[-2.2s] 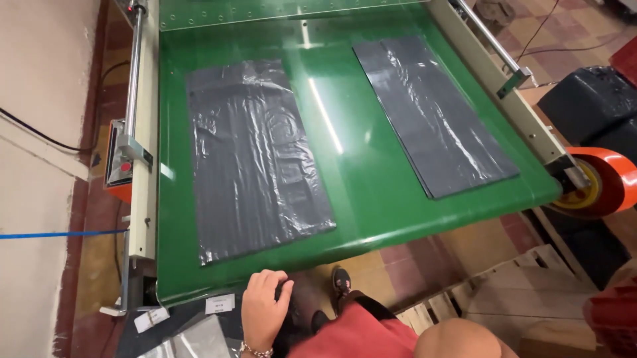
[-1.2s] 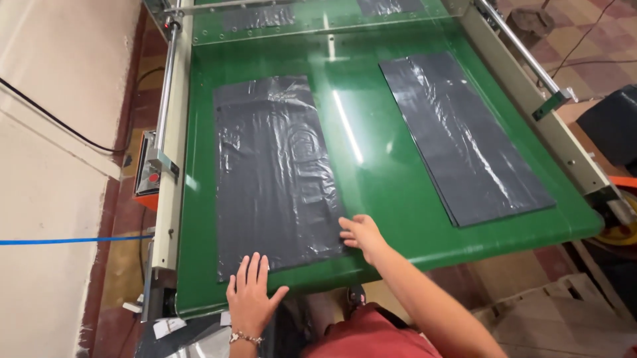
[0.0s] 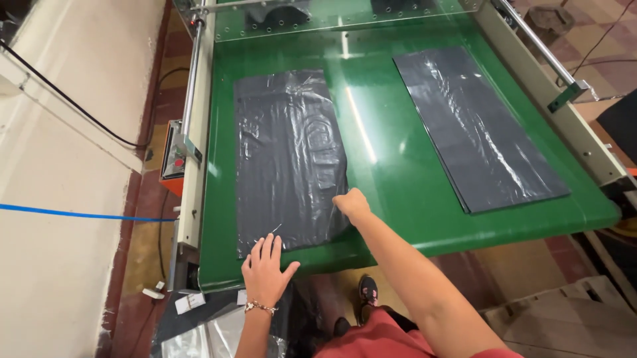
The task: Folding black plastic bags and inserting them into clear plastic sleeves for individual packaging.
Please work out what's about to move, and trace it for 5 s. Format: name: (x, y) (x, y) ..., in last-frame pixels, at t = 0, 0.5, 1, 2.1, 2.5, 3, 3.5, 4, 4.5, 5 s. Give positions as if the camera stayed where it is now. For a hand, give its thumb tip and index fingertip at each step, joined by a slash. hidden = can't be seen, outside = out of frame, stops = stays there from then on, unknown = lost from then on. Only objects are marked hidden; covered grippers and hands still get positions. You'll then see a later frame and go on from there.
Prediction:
black plastic bag stack: (291, 161) (297, 154) (343, 176) (330, 164) (328, 171) (329, 168) (332, 177) (339, 174) (330, 179) (361, 191)
left hand: (296, 265)/(277, 240) (280, 243)/(284, 238) (336, 248)/(334, 251) (271, 157)/(264, 163) (322, 142)/(315, 143) (266, 170)/(297, 162) (291, 190)/(286, 187) (340, 170)/(329, 148) (327, 217)/(309, 197) (326, 187)/(337, 199)
right hand: (336, 202)/(345, 204) (356, 208)/(363, 181) (422, 234)/(417, 221) (334, 108)/(339, 104) (327, 123)/(326, 117) (370, 134)/(362, 135) (385, 157)/(375, 160) (322, 165)/(314, 147) (353, 158)/(353, 132) (372, 214)/(373, 220)

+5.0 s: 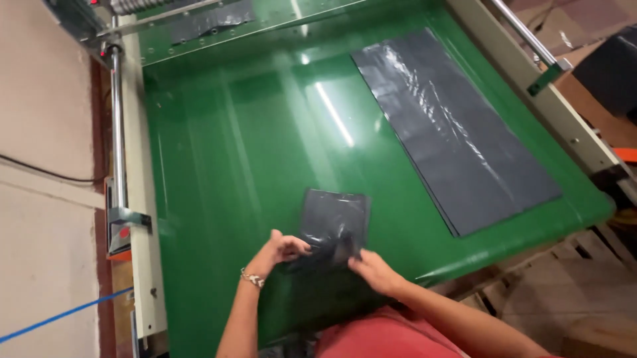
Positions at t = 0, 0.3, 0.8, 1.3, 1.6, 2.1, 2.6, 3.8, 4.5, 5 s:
black plastic bag stack: (333, 231) (332, 225) (287, 246) stops
black plastic bag stack: (450, 129) (450, 129) (450, 129) (434, 132) (439, 125) (439, 181) (415, 173) (421, 192) (420, 196) (437, 211)
left hand: (291, 242)/(307, 251) (302, 236)/(295, 246) (382, 242)/(373, 225) (491, 248)/(469, 208) (460, 214)/(466, 207) (419, 173)/(419, 179) (389, 146)/(381, 146) (385, 158)/(391, 158) (447, 200)/(423, 165) (478, 223)/(468, 228)
right hand: (349, 261)/(351, 265) (356, 235)/(354, 235) (533, 187)/(561, 181) (554, 181)/(553, 175) (576, 152)/(564, 146) (540, 157)/(540, 150) (461, 111)/(464, 106) (505, 188)/(503, 181) (466, 174)/(476, 143) (467, 237)/(455, 227)

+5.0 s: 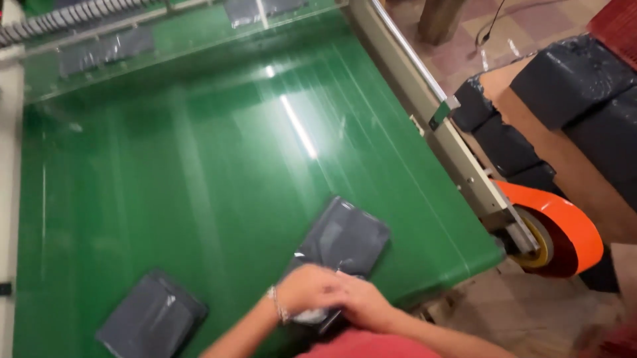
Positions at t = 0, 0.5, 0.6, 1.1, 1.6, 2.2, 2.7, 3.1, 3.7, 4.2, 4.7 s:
black plastic bag stack: (151, 316) (151, 316) (151, 316) (151, 316) (151, 316) (155, 337) (146, 350) (193, 347) (185, 355) outside outside
black plastic bag stack: (336, 257) (343, 244) (345, 244) (306, 287) (217, 300) (133, 343) (132, 351) (180, 347) (175, 353) (171, 356) outside
left hand: (339, 291)/(334, 294) (329, 234)/(309, 241) (332, 231)/(307, 231) (269, 304)/(255, 293) outside (129, 324)/(121, 305) outside/(74, 352) outside outside outside outside
right hand: (334, 303)/(323, 292) (370, 248)/(358, 246) (372, 248)/(361, 247) (332, 252)/(328, 238) (219, 285)/(217, 275) (149, 325)/(159, 306) (155, 328)/(143, 290) (179, 335)/(186, 323) (175, 336)/(180, 325) (174, 338)/(179, 325) outside/(157, 347)

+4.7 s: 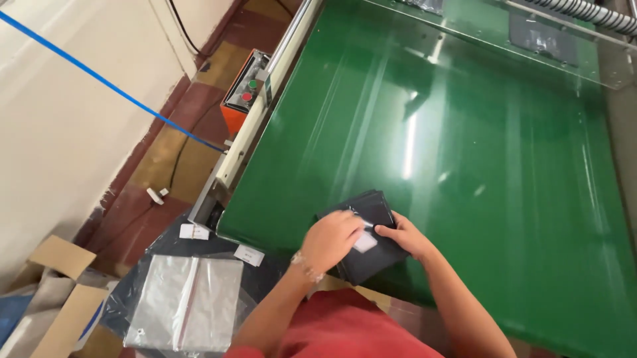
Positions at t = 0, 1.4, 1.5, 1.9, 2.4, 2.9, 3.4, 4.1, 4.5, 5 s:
small white label: (364, 242) (372, 228) stops
clear plastic sleeve: hidden (184, 320) (184, 320) (173, 338) (183, 337) (180, 332) (184, 330) stops
left hand: (356, 231)/(357, 236) (162, 332)/(130, 338) (163, 333)/(135, 338) (148, 339)/(126, 347) (138, 339)/(116, 334) (130, 336)/(129, 332) (144, 330)/(148, 329) (144, 333)/(145, 333) (144, 339)/(144, 336) (146, 340)/(144, 343)
right hand: (377, 227)/(375, 217) (175, 311)/(165, 301) (144, 324)/(124, 317) (134, 329)/(121, 331) (154, 326)/(148, 327) (150, 326)/(144, 324) (137, 325)/(134, 325) (151, 325)/(152, 320) (149, 327)/(152, 321) (143, 333)/(147, 324)

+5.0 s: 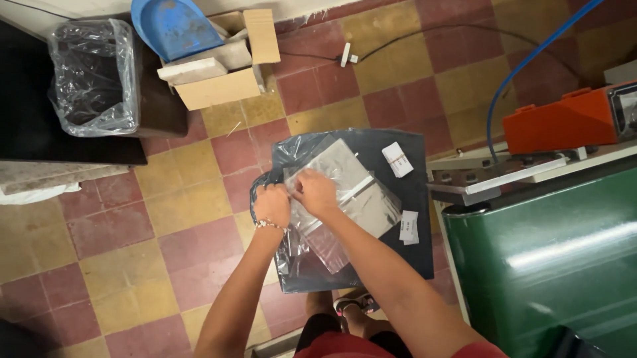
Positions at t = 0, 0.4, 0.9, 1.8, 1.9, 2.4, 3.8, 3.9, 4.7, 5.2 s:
clear plastic sleeve: (314, 227) (312, 228) (314, 229) (480, 341) outside outside outside outside outside outside
left hand: (283, 196)/(281, 196) (285, 197)/(284, 195) (288, 191)/(288, 192) (444, 348)/outside outside outside outside outside outside outside
right hand: (292, 194)/(301, 191) (292, 192)/(301, 190) (295, 189)/(301, 187) outside/(496, 311) outside outside outside outside outside outside

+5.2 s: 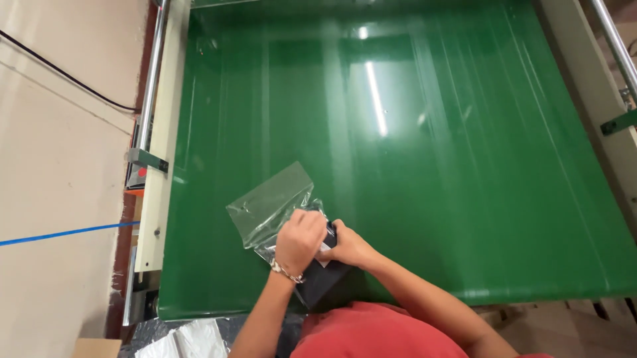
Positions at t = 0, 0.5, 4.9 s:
black plastic bag stack: (317, 263) (301, 245) hidden
black plastic bag stack: (320, 259) (303, 241) outside
small white label: (323, 254) (308, 229) outside
clear plastic sleeve: (279, 214) (273, 211) outside
left hand: (327, 224)/(321, 220) (315, 244)/(315, 240) unknown
right hand: (317, 258)/(329, 229) (317, 245)/(330, 218) outside

